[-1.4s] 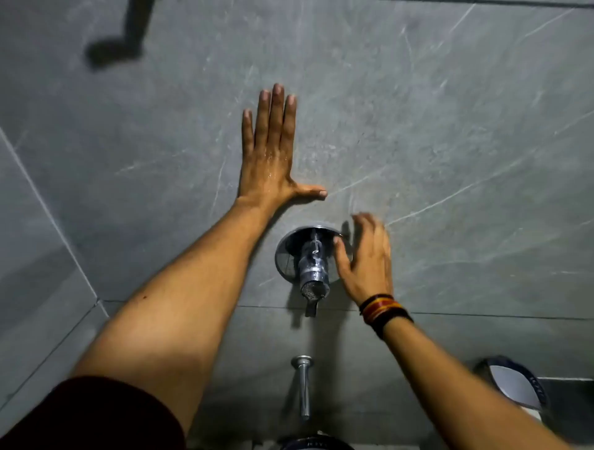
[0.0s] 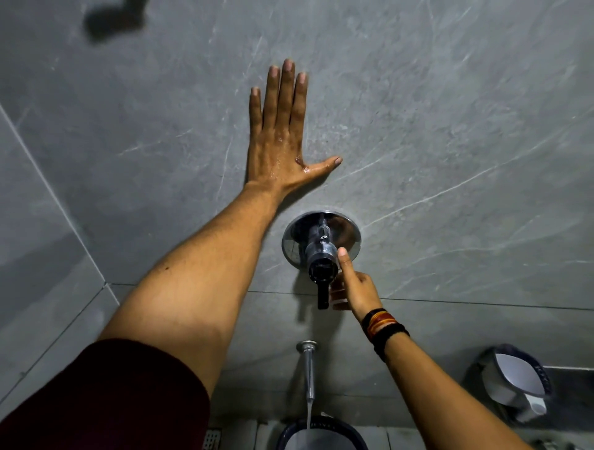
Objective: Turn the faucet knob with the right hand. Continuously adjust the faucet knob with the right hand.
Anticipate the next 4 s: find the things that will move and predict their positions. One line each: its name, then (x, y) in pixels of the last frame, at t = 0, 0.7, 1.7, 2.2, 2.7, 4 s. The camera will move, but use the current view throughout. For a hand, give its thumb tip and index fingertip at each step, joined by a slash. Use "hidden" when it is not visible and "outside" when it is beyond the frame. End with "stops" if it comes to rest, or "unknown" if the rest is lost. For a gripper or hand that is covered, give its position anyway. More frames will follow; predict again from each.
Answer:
left hand: (342, 154)/(292, 77) (344, 154)/(292, 77) (341, 155)/(293, 77) (329, 150)/(296, 76) (307, 146)/(275, 73) (302, 122)/(272, 41)
right hand: (338, 250)/(330, 288) (341, 249)/(337, 281) (333, 212)/(345, 241) (316, 221)/(336, 246) (318, 224)/(333, 230) (331, 225)/(329, 242)

